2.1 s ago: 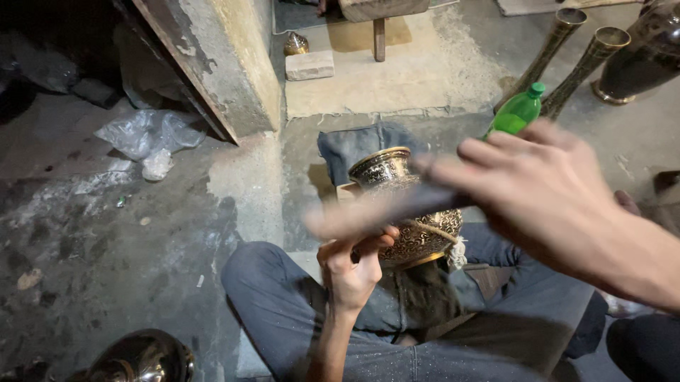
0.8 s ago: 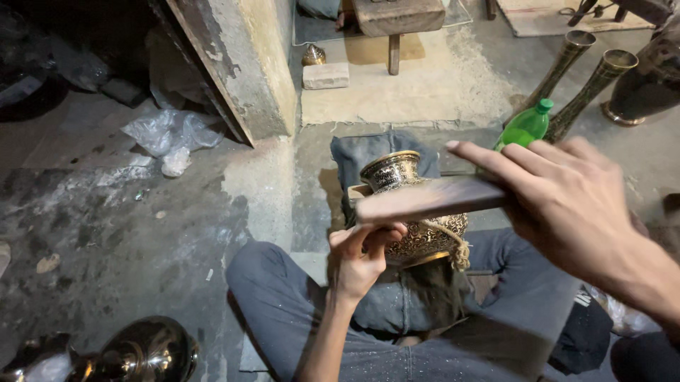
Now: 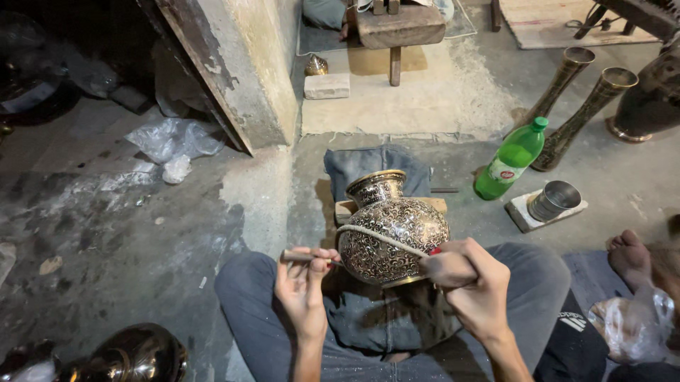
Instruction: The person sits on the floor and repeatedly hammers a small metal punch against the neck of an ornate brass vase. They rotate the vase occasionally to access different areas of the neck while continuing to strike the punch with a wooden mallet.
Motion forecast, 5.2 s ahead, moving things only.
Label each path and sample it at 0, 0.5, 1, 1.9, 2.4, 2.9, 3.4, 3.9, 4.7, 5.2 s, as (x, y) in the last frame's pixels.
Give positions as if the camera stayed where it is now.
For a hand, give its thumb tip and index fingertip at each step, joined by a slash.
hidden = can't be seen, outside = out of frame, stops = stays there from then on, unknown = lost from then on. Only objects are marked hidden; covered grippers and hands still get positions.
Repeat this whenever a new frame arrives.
wooden stick mallet: (450, 270) (485, 209) (507, 227) (461, 193) (439, 158) (441, 167) (488, 147) (466, 173) (460, 177) (425, 172)
small metal punch: (308, 258) (310, 223) (321, 198) (396, 181) (394, 186) (394, 181) (398, 183) (386, 184) (395, 202) (391, 204)
left hand: (321, 259)/(312, 252) (316, 221)/(310, 215) (331, 202)/(325, 193) (395, 188)/(399, 173) (392, 186)/(397, 174) (390, 186)/(393, 180) (395, 192)/(399, 176) (384, 190)/(389, 178) (395, 212)/(396, 196) (388, 207)/(393, 201)
right hand: (433, 272)/(443, 255) (447, 232)/(453, 213) (481, 244)/(491, 235) (461, 210)/(468, 199) (455, 170)/(456, 134) (456, 190)/(443, 150) (455, 181)/(465, 145) (452, 196)/(460, 176) (446, 198)/(460, 180) (452, 170)/(443, 152)

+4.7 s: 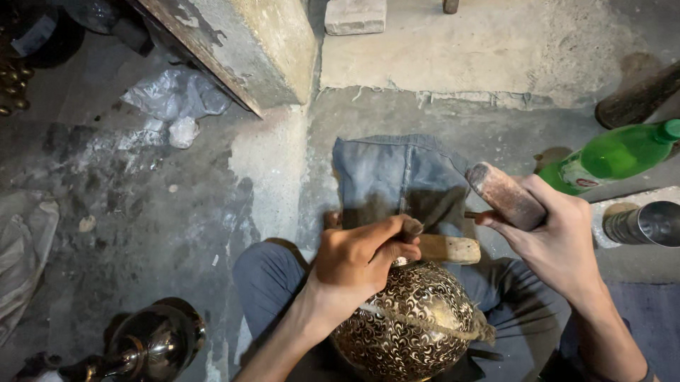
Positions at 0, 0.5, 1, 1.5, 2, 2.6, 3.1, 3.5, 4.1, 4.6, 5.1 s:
wooden stick mallet: (508, 197) (455, 199) (445, 204) (444, 183) (463, 165) (445, 185) (453, 149) (414, 183) (440, 174) (428, 186) (594, 300)
small metal punch: (409, 236) (405, 232) (403, 232) (397, 221) (403, 214) (406, 216) (407, 212) (407, 214) (409, 210) (409, 214) (423, 221)
left hand: (407, 247)/(410, 228) (400, 235)/(408, 229) (389, 230)/(400, 225) (396, 231)/(401, 228) (398, 224)/(405, 212) (403, 220)/(412, 216) (401, 221)/(411, 204) (401, 218)/(404, 206) (400, 221)/(406, 207) (400, 218)/(403, 210) (416, 226)/(428, 206)
right hand: (482, 222)/(507, 201) (495, 201)/(487, 175) (488, 218)/(472, 186) (495, 200)/(472, 162) (477, 188)/(471, 160) (498, 194)/(469, 160) (475, 197)/(445, 153) (457, 200)/(450, 156) (463, 208)/(437, 162) (472, 211)/(453, 169) (546, 272)/(556, 275)

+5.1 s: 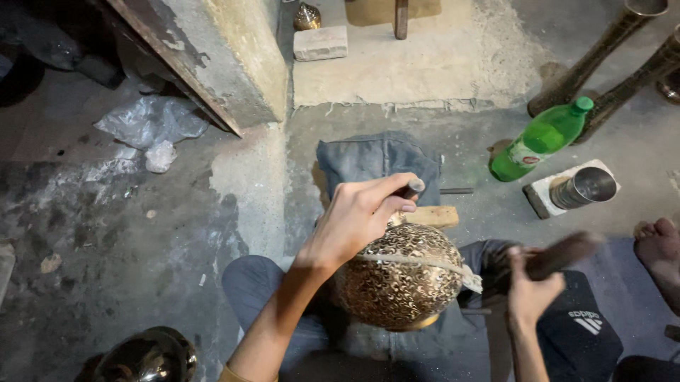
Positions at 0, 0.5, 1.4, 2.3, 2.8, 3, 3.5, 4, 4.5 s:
wooden stick mallet: (559, 257) (509, 203) (475, 181) (505, 152) (557, 135) (496, 145) (499, 147) (474, 168) (504, 150)
small metal punch: (410, 194) (417, 194) (416, 188) (409, 181) (406, 177) (405, 177) (406, 176) (409, 174) (400, 178)
left hand: (404, 200)/(413, 180) (390, 204)/(415, 179) (395, 196)/(417, 173) (395, 192)/(406, 171) (391, 189)/(404, 169) stops
right hand: (516, 240)/(525, 243) (502, 210)/(520, 191) (485, 202)/(488, 166) (489, 190)/(489, 144) (495, 163)/(510, 131) (490, 173)/(494, 140) (474, 181)/(477, 147) (489, 187)/(478, 145) (480, 183)/(484, 139)

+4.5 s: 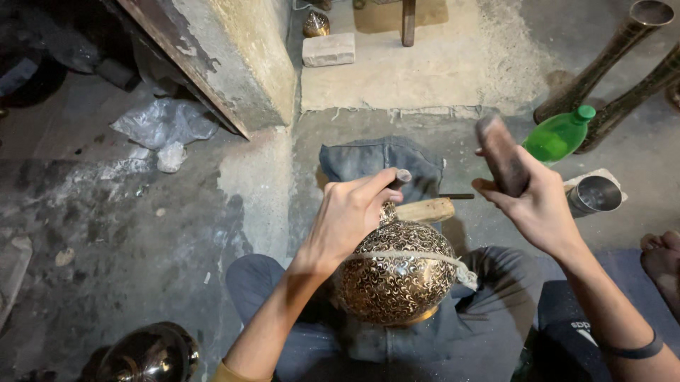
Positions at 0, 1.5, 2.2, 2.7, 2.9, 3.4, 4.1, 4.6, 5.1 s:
wooden stick mallet: (503, 157) (434, 157) (445, 152) (404, 166) (400, 157) (390, 163) (420, 139) (519, 260) (514, 209)
small metal punch: (398, 183) (393, 182) (386, 186) (384, 187) (383, 187) (381, 188) (383, 186) (398, 168) (433, 182)
left hand: (388, 190)/(402, 171) (384, 189)/(392, 175) (377, 193)/(387, 176) (377, 192)/(386, 177) (379, 191)/(383, 183) (374, 192)/(384, 180) (373, 193)/(381, 180) (409, 183)/(421, 155) (414, 197)/(444, 172)
right hand: (479, 189)/(484, 146) (459, 173)/(442, 141) (467, 174)/(448, 137) (448, 169)/(418, 137) (429, 169)/(414, 137) (434, 166)/(408, 126) (452, 173)/(427, 122) (495, 257)/(513, 252) (488, 226)/(506, 219)

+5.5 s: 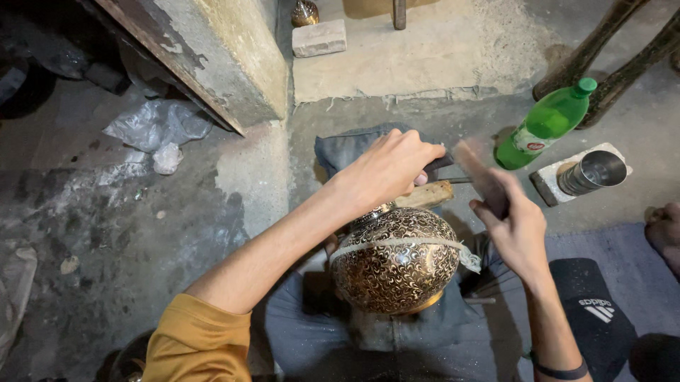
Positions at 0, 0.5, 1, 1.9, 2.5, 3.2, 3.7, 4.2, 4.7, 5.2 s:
wooden stick mallet: (483, 180) (508, 164) (496, 167) (497, 163) (467, 159) (443, 152) (457, 146) (441, 155) (427, 162) (435, 171)
small metal punch: (436, 163) (432, 158) (427, 158) (414, 161) (402, 166) (388, 172) (386, 173) (382, 179) (381, 182) (379, 187)
left hand: (417, 178)/(433, 154) (415, 172)/(430, 152) (401, 176)/(428, 150) (390, 179)/(414, 155) (390, 181)/(402, 159) (381, 180)/(389, 162) (375, 187)/(386, 163) (369, 186)/(386, 168) (367, 181)/(377, 174) (364, 193)/(374, 177)
right hand: (476, 200)/(498, 171) (479, 201)/(502, 158) (482, 203)/(498, 157) (490, 202)/(496, 148) (479, 196)/(492, 138) (463, 187)/(466, 126) (479, 186)/(449, 132) (467, 174)/(445, 125) (461, 179)/(426, 128) (470, 192)/(440, 136)

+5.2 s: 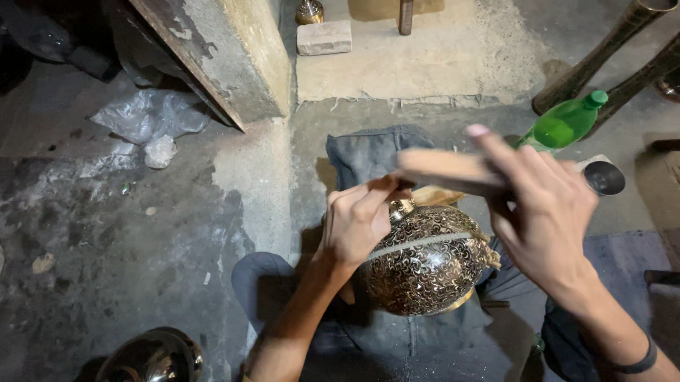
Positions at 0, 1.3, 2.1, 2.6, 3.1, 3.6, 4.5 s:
wooden stick mallet: (462, 173) (437, 179) (422, 196) (420, 190) (391, 203) (405, 202) (382, 207)
left hand: (384, 193)/(396, 177) (379, 196)/(390, 192) (372, 203)/(386, 193) (368, 206)/(372, 200) (366, 207)/(372, 197) (361, 189)/(349, 182) (363, 220)/(360, 205)
right hand: (493, 195)/(474, 137) (459, 200)/(438, 134) (458, 199)/(414, 148) (435, 187)/(388, 163) (426, 190)/(369, 163) (456, 186)/(384, 159) (425, 194)/(369, 156)

